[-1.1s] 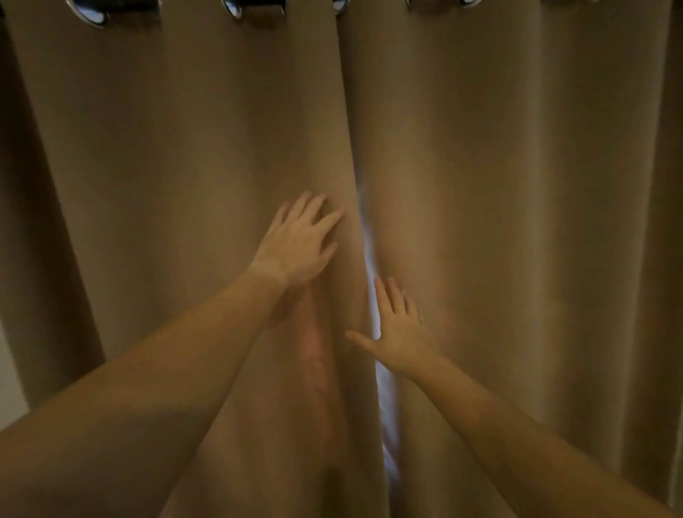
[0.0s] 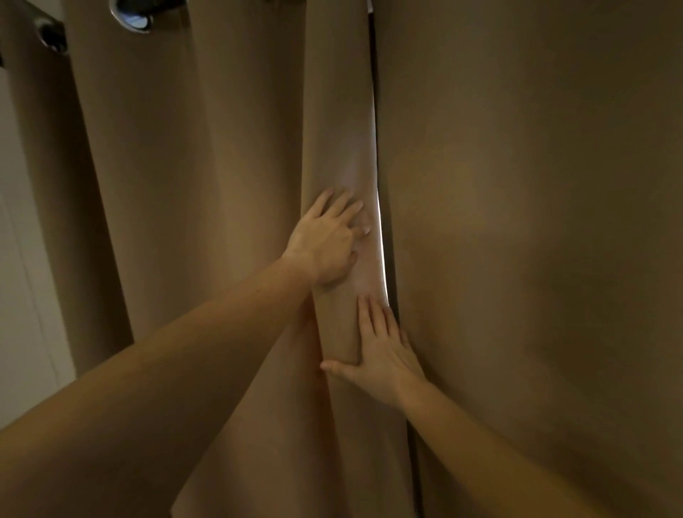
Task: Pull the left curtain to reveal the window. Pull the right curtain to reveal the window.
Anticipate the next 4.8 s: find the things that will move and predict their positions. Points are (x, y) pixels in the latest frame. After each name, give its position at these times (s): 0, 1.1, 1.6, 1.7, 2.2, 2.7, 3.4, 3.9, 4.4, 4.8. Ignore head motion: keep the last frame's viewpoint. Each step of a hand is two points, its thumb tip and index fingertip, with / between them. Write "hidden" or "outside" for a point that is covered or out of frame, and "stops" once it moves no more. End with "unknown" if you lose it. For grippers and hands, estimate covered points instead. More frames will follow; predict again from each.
brown grommet curtain panel: (240, 235) (175, 251) (140, 255) (136, 255) (114, 261) (95, 262) (97, 267) (112, 281) (124, 300) (124, 300)
left hand: (362, 245)/(372, 221) (229, 251)/(241, 228) (171, 258)/(184, 236) (160, 259)/(173, 238) (116, 266)/(127, 246) (90, 266)/(101, 247) (99, 268)/(111, 253) (147, 271)/(159, 244) (229, 273)/(235, 236) (328, 267)/(335, 230)
right hand: (323, 361)/(365, 293) (191, 346)/(233, 285) (133, 351)/(178, 290) (121, 352)/(169, 292) (79, 350)/(127, 293) (52, 351)/(103, 294) (70, 357)/(114, 301) (132, 367)/(166, 305) (212, 380)/(242, 312) (306, 378)/(327, 308)

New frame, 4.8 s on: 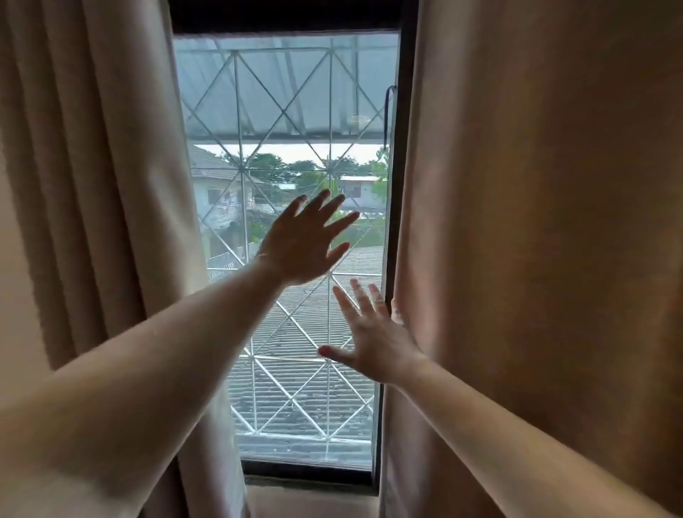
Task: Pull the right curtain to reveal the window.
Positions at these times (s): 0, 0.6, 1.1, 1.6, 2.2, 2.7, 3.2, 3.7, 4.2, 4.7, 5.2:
brown grommet curtain panel: (550, 256) (625, 271) (650, 290) outside outside outside outside outside outside outside outside
left hand: (351, 241)/(357, 205) (472, 236)/(484, 198) (528, 227)/(540, 180) (587, 239)/(608, 192) outside outside outside outside outside outside outside
right hand: (318, 348)/(339, 281) (416, 333)/(437, 281) (465, 330)/(500, 281) (526, 334)/(563, 294) (630, 340)/(660, 297) outside outside outside outside outside outside

